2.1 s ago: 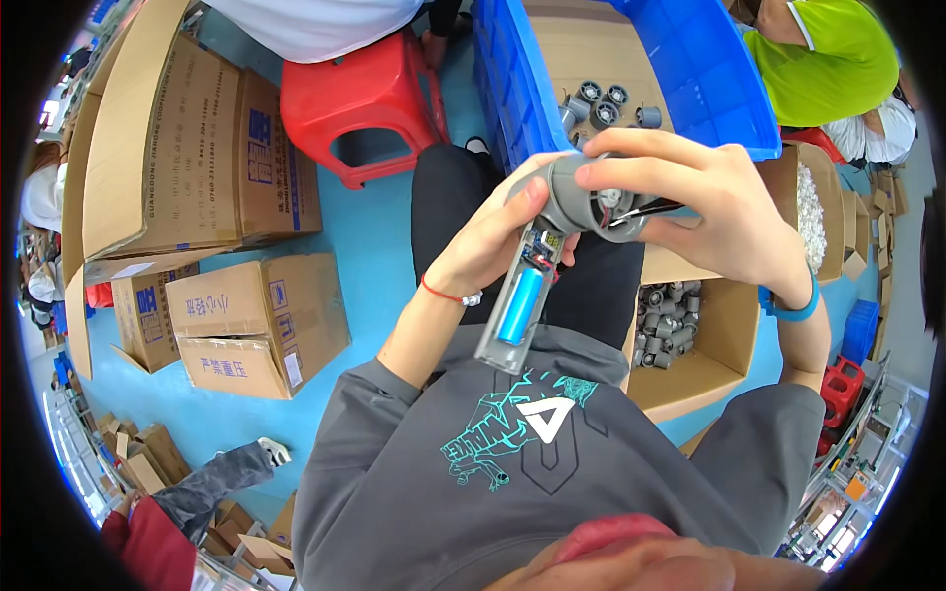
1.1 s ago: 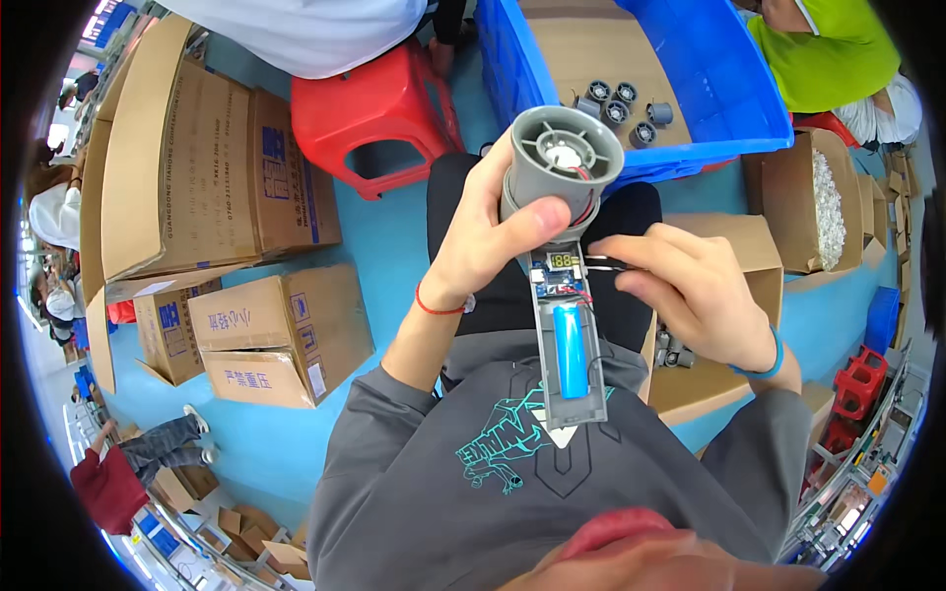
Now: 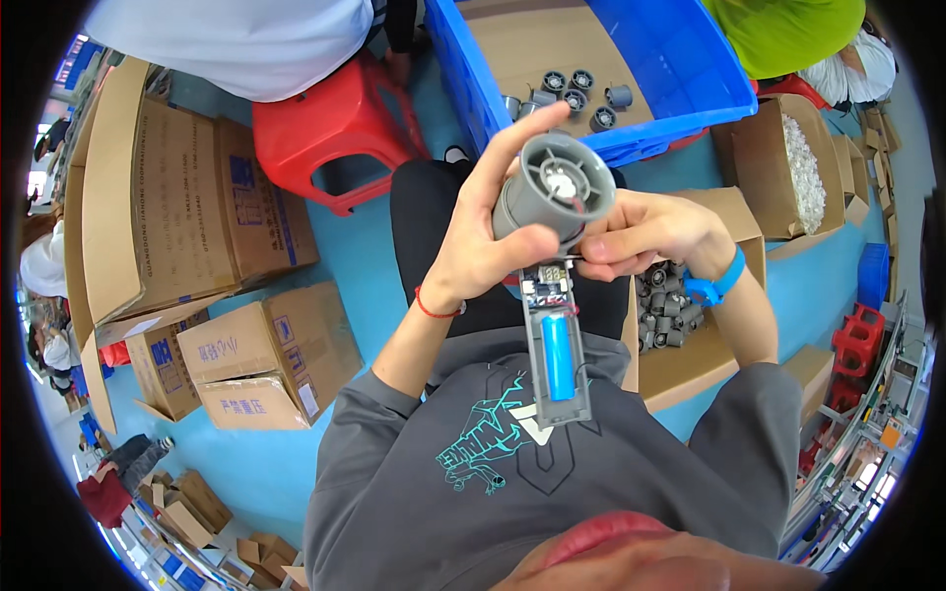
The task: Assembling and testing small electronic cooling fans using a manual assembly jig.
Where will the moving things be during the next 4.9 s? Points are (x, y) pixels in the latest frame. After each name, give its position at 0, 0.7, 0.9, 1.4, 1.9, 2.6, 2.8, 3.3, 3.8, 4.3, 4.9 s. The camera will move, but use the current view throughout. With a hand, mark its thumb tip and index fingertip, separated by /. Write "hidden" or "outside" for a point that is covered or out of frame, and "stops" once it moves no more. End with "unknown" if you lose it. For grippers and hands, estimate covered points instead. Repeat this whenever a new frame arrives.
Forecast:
gray handheld fan housing with blue battery: (548, 278) (568, 315) (580, 321) (557, 277) (565, 290) (577, 284) (566, 280) (572, 281) (570, 290) (576, 304) (582, 304)
gray cylindrical fan motor module: (563, 180) (581, 230) (604, 243) (548, 198) (549, 222) (573, 217) (557, 209) (572, 213) (560, 219) (573, 240) (560, 238)
black metal tweezers: (582, 259) (705, 209) (653, 224) (682, 195) (632, 277) (638, 281) (626, 265) (598, 279) (613, 291) (618, 321) (628, 317)
left hand: (568, 236)/(564, 129) (606, 321)/(582, 152) (613, 343)/(581, 128) (578, 236)/(566, 146) (530, 341)/(567, 155) (581, 306)/(588, 164) (547, 273)/(566, 147) (600, 269)/(587, 172) (566, 237)/(577, 174) (567, 237)/(586, 224) (556, 244)/(571, 212)
right hand: (590, 248)/(616, 280) (670, 293)/(656, 214) (614, 310)/(590, 187) (626, 235)/(628, 168) (620, 292)/(614, 271) (619, 295)/(627, 287) (623, 299)/(622, 299) (613, 289)/(631, 281) (622, 290)/(612, 312) (626, 326)/(615, 331) (642, 323)/(626, 321)

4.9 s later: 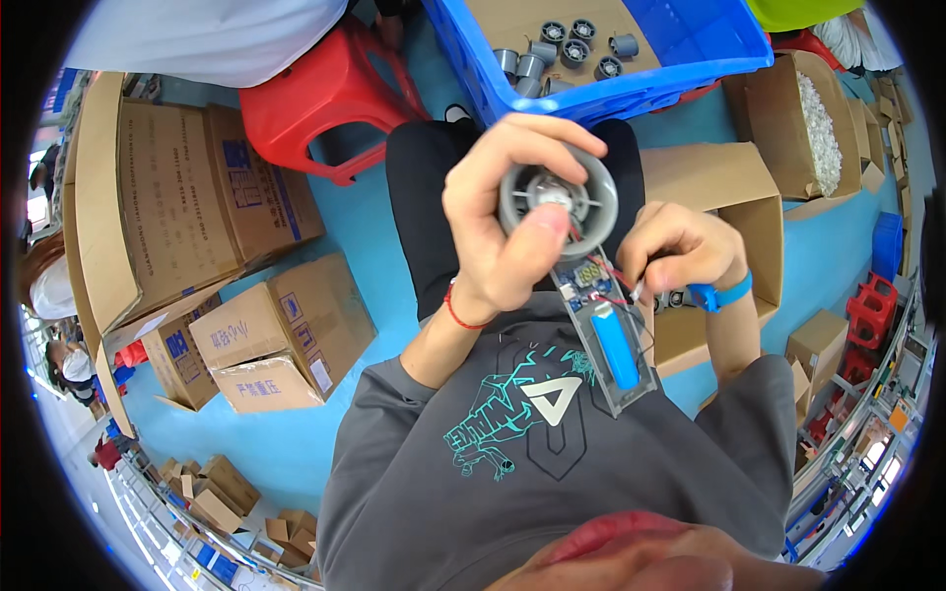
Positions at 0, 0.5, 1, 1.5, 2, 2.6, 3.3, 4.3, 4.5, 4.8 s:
gray handheld fan housing with blue battery: (584, 276) (571, 261) (582, 255) (612, 260) (621, 259) (561, 254) (551, 245) (552, 286) (551, 281) (544, 279)
gray cylindrical fan motor module: (557, 201) (547, 195) (547, 190) (564, 208) (582, 202) (540, 187) (525, 185) (552, 221) (549, 217) (542, 215)
black metal tweezers: (639, 288) (646, 257) (652, 225) (658, 193) (685, 197) (657, 244) (646, 245) (616, 276) stops
left hand: (551, 208)/(569, 170) (547, 179)/(556, 164) (563, 204)/(565, 162) (581, 216)/(592, 172) (584, 176)/(613, 157) (557, 129)/(586, 162) (544, 134)/(568, 161) (584, 173)/(602, 210) (582, 169)/(600, 204) (569, 162)/(594, 202)
right hand: (655, 296)/(637, 291) (600, 260)/(619, 272) (614, 267)/(642, 276) (639, 209)/(639, 237) (672, 222)/(661, 244) (647, 263)/(641, 260) (609, 265)/(609, 240) (621, 278)/(618, 295) (622, 287)/(619, 304) (617, 286)/(619, 297)

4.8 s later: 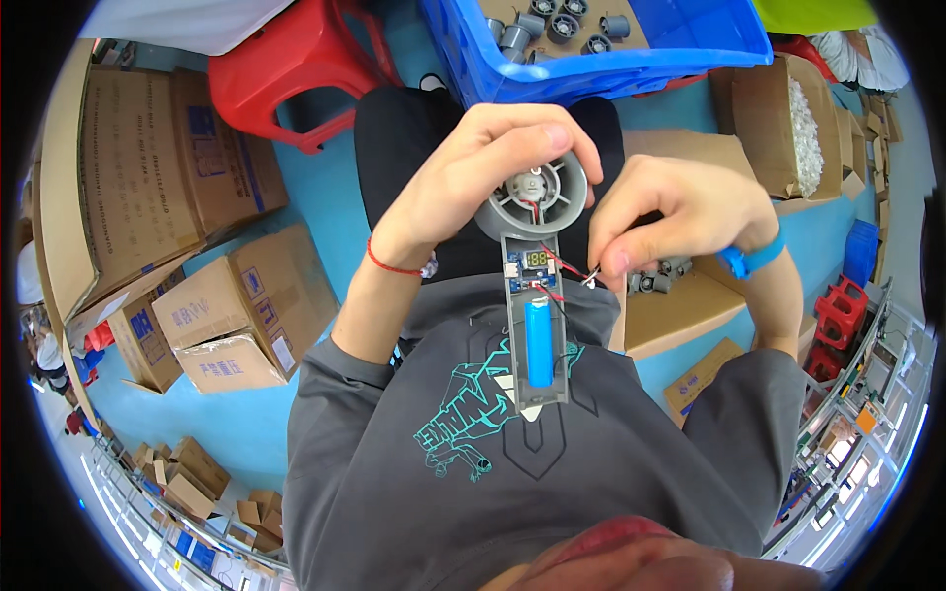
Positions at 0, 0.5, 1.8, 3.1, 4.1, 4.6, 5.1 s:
gray handheld fan housing with blue battery: (531, 262) (543, 263) (565, 255) (558, 251) (572, 259) (823, 268) (842, 420)
gray cylindrical fan motor module: (532, 189) (535, 182) (528, 184) (517, 183) (528, 189) (873, 196) hidden
black metal tweezers: (603, 266) (582, 240) (589, 241) (578, 239) (674, 210) (788, 272) (860, 325)
left hand: (569, 132)/(589, 179) (539, 98)/(587, 159) (504, 100)/(564, 136) (472, 94)/(540, 129) (484, 92)/(563, 134) (435, 82)/(447, 25) (486, 170)/(477, 147)
right hand: (609, 273)/(609, 284) (581, 251)/(584, 238) (594, 258)/(604, 232) (581, 262)/(592, 232) (653, 253)/(617, 209) (837, 299)/(830, 244) (852, 444)/(867, 403)

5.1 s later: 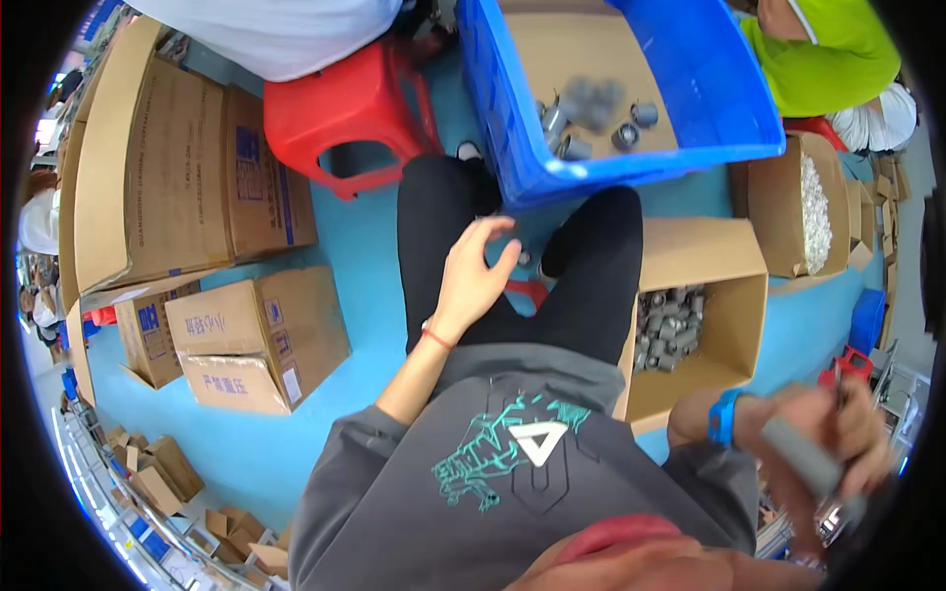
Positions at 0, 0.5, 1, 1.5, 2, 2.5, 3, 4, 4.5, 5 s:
gray handheld fan housing with blue battery: (820, 473) (826, 449) (851, 315) (802, 526) (708, 237) (563, 315) (546, 331) (521, 391) (524, 374) (521, 413)
gray cylindrical fan motor module: hidden hidden (908, 256) (839, 214) (731, 173) (536, 256) (549, 269) (558, 331) (554, 308) (558, 354)
black metal tweezers: (838, 389) (837, 368) (843, 402) (847, 444) (742, 368) (603, 283) (600, 282) (620, 312) (624, 305) (605, 332)
left hand: (509, 252)/(504, 230) (459, 260)/(446, 226) (464, 259)/(451, 222) (464, 256)/(452, 221) (485, 235)/(484, 210) (519, 337)/(542, 185) (561, 341)/(563, 216) (559, 384)/(556, 304) (558, 355)/(543, 276) (560, 390)/(544, 338)
right hand: (831, 492)/(845, 455) (854, 491)/(846, 447) (900, 392)/(888, 280) (844, 459)/(873, 396) (753, 297)/(734, 240) (570, 326)/(582, 279) (576, 306)/(560, 299) (563, 391)/(574, 304) (563, 371)/(572, 260) (555, 406)/(566, 325)

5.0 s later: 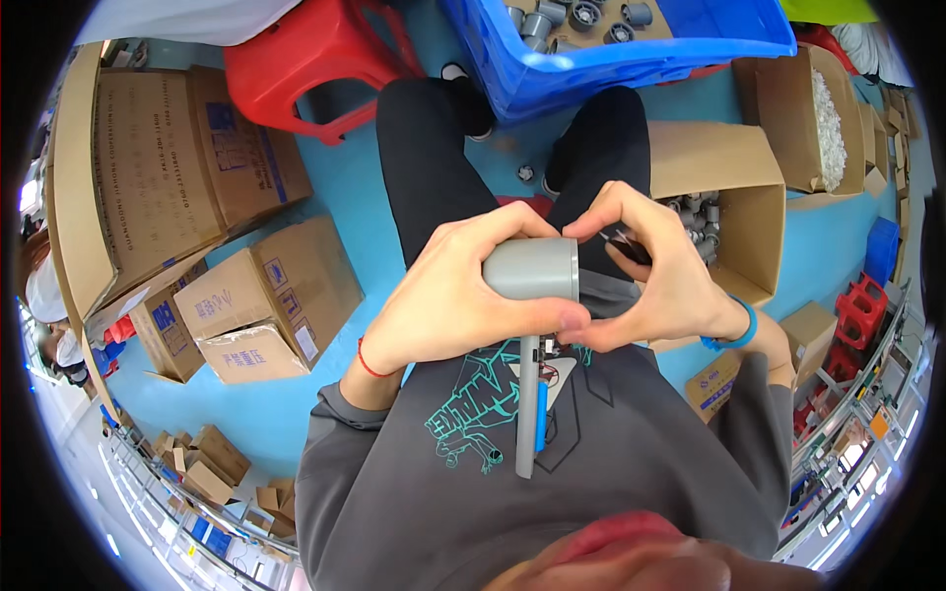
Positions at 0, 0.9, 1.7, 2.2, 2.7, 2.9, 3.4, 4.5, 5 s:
gray handheld fan housing with blue battery: (532, 344) (471, 299) (502, 314) (511, 347) (573, 271) (565, 264) (530, 269) (488, 241) (478, 241)
gray cylindrical fan motor module: (571, 272) (615, 226) (876, 357) (677, 192) (627, 226) (625, 225) (649, 297) (629, 317) (627, 317)
black metal tweezers: (624, 244) (679, 206) hidden hidden (680, 211) (690, 220) hidden hidden hidden
left hand: (575, 314)/(552, 253) (487, 251)/(477, 221) (525, 281)/(533, 245) (553, 319)/(576, 280) (624, 295)/(604, 169) (605, 291)/(609, 192) (592, 265)/(631, 287) (620, 313)/(613, 278) (608, 304)/(609, 279)
right hand: (571, 332)/(577, 236) (632, 270)/(642, 185) (893, 328)/(908, 213) (716, 163)/(658, 151) (667, 197)/(632, 194) (657, 251)/(647, 175) (656, 288)/(699, 282) (648, 320)/(674, 349) (643, 326)/(677, 350)

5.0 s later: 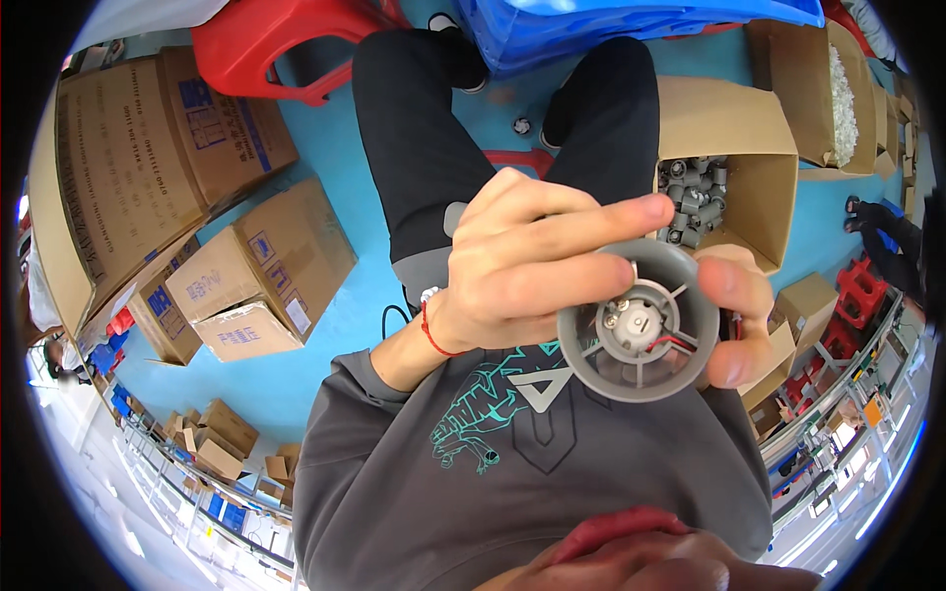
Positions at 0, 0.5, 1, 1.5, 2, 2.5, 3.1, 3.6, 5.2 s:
gray handheld fan housing with blue battery: (458, 222) (447, 218) (437, 216) (514, 257) (507, 232) (501, 234) (488, 227) (390, 222) (438, 124)
gray cylindrical fan motor module: (637, 321) (645, 322) (641, 327) (659, 325) (663, 312) (657, 302) (650, 276) (590, 189) hidden
left hand: (613, 297)/(617, 272) (597, 277)/(616, 273) (598, 296)/(612, 278) (613, 276)/(626, 277) (610, 262)/(626, 271) (590, 251)/(614, 250) (600, 251)/(600, 221) (545, 197)/(562, 151) (378, 70)/(411, 73)
right hand: (654, 331)/(693, 376) (652, 332)/(694, 342) (628, 315)/(682, 316) (633, 343)/(665, 231) (644, 314)/(586, 254) (607, 309)/(591, 249) (654, 268)/(584, 217) (620, 210)/(596, 205) (808, 68)/(785, 80)

